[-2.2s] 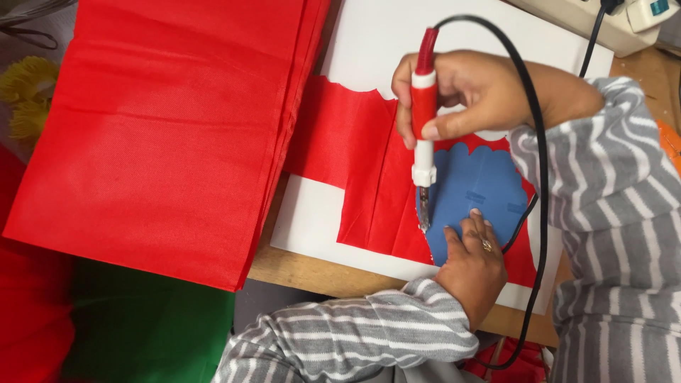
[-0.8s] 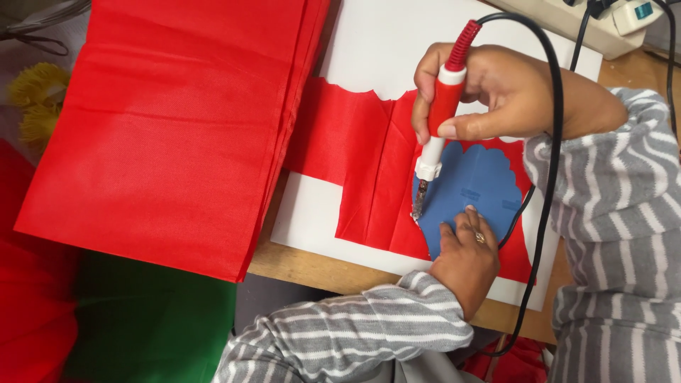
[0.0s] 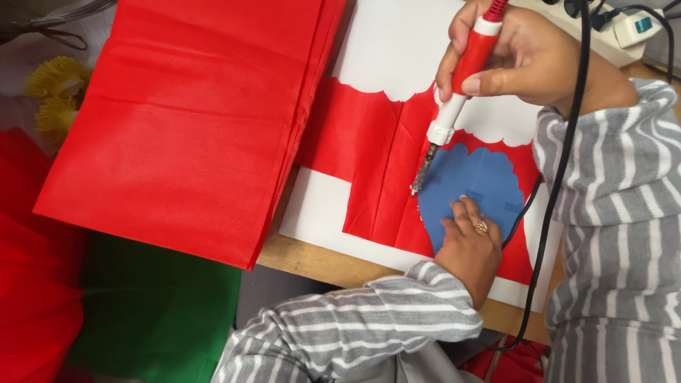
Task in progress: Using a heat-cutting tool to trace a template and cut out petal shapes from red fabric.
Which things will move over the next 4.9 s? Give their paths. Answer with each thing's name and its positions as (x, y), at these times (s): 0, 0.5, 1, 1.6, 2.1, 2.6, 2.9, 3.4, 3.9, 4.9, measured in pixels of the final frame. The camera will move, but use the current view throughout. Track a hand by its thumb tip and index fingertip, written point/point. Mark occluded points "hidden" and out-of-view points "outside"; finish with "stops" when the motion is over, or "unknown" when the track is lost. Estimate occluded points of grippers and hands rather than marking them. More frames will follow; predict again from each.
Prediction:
red and white soldering iron: (454, 101) (460, 101) (459, 89) (460, 88) (450, 102) (452, 90) (460, 91) (450, 99) (466, 78) (461, 84)
left hand: (481, 232)/(475, 218) (478, 231)/(475, 221) (476, 231)/(475, 220) (477, 226)/(472, 215) (475, 226)/(470, 207) (477, 223)/(471, 215) (478, 218)/(471, 212) (475, 216)/(471, 214) (459, 210)/(466, 200) (465, 200)/(470, 197)
right hand: (462, 86)/(464, 54) (465, 89)/(466, 60) (463, 71)/(467, 43) (462, 68)/(466, 40) (452, 86)/(452, 59) (453, 73)/(455, 45) (462, 73)/(465, 45) (450, 83)/(450, 57) (473, 59)/(473, 25) (464, 65)/(466, 40)

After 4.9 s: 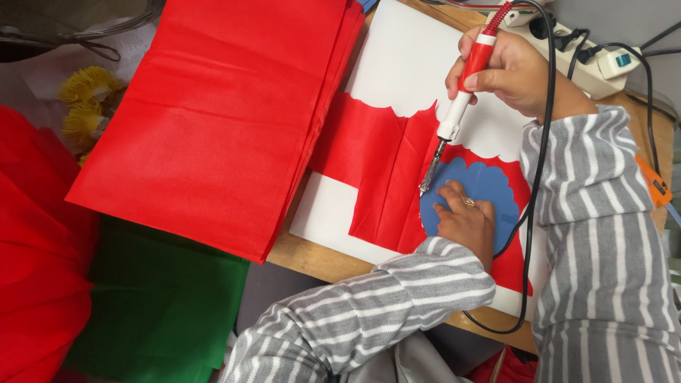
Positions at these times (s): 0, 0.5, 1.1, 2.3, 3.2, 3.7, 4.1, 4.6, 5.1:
red and white soldering iron: (462, 99) (464, 89) (458, 84) (462, 84) (493, 82) (483, 91) (493, 87) (507, 86) (521, 93)
left hand: (465, 209)/(469, 207) (461, 210)/(467, 203) (461, 216)/(469, 204) (461, 213)/(467, 206) (456, 207)/(453, 192) stops
right hand: (464, 83)/(466, 62) (469, 70)/(468, 51) (461, 67)/(462, 48) (465, 66)/(469, 48) (502, 65)/(513, 48) (489, 76)/(500, 58) (499, 70)/(511, 53) (518, 70)/(531, 48) (534, 77)/(553, 67)

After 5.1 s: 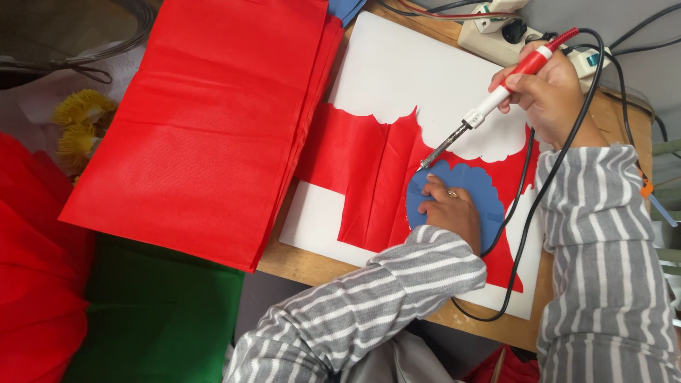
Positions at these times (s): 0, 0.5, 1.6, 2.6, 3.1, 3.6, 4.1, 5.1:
red and white soldering iron: (497, 96) (506, 96) (514, 103) (508, 108) (515, 106) (521, 106) (533, 121) (545, 135)
right hand: (508, 81)/(525, 71) (520, 81)/(536, 71) (532, 79)/(553, 68) (525, 85)/(544, 77) (533, 87)/(551, 77) (539, 88)/(556, 82) (553, 100)/(580, 93) (569, 113)/(602, 107)

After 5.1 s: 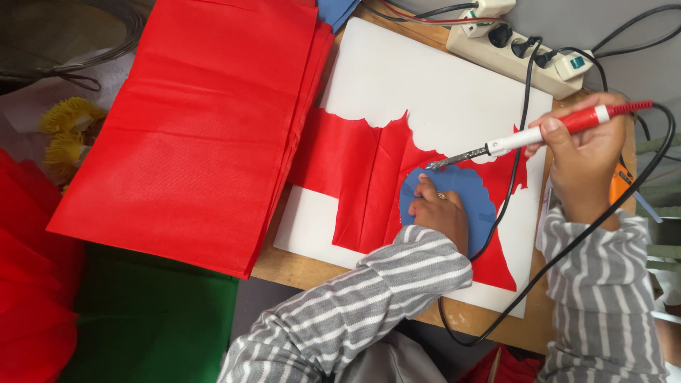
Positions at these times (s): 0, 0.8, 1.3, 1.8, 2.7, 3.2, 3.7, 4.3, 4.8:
red and white soldering iron: (527, 137) (503, 92) (527, 110) (547, 160) (552, 163) (546, 181) (531, 122) (536, 112) (558, 131)
right hand: (549, 115)/(579, 110) (512, 75)/(535, 51) (543, 91)/(574, 80) (568, 146)/(596, 151) (574, 150)/(608, 150) (562, 167)/(597, 169) (538, 106)/(574, 85) (548, 95)/(582, 73) (574, 114)/(611, 96)

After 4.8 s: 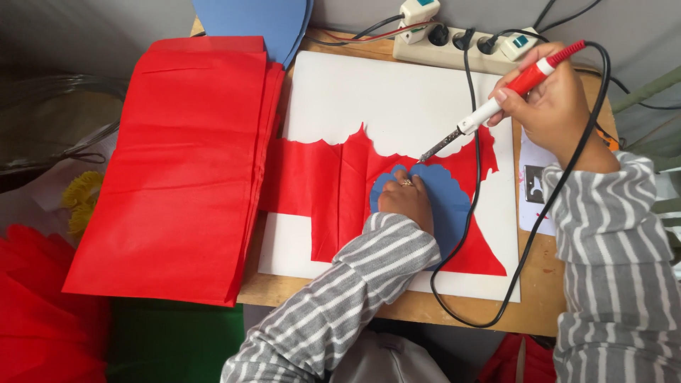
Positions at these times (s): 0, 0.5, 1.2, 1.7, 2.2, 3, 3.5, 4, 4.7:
red and white soldering iron: (488, 110) (511, 126) (516, 131) (517, 136) (516, 132) (523, 138) (515, 118) stops
left hand: (408, 202)/(409, 186) (416, 192)/(413, 177) (413, 196)/(411, 175) (417, 199)/(414, 176) (415, 197)/(421, 183) (416, 199)/(422, 181) (421, 199)/(421, 178) (419, 199)/(421, 181) (421, 199)/(422, 184)
right hand: (498, 91)/(524, 67) (522, 109)/(549, 100) (532, 115)/(558, 108) (535, 120)/(561, 117) (534, 118)/(561, 110) (540, 123)/(570, 116) (524, 102)/(553, 84) (530, 98)/(556, 83) (530, 96)/(551, 84)

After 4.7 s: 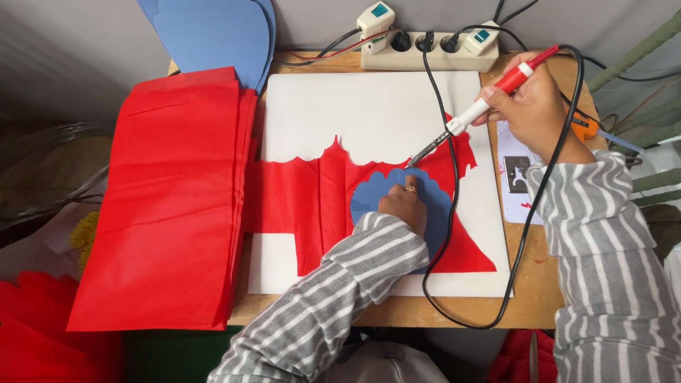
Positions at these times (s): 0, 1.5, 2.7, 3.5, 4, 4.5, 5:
red and white soldering iron: (477, 109) (487, 116) (496, 116) (502, 133) (583, 152) (533, 206) (521, 212)
left hand: (407, 202)/(406, 186) (406, 204)/(408, 183) (405, 205)/(409, 197) (403, 208)/(408, 201) (392, 213)/(398, 200) (385, 235)/(391, 238) (343, 273)/(347, 254)
right hand: (487, 89)/(505, 76) (499, 97)/(517, 90) (510, 97)/(531, 88) (517, 115)/(548, 103) (601, 170)/(654, 138) (547, 241)/(528, 222) (548, 252)/(513, 230)

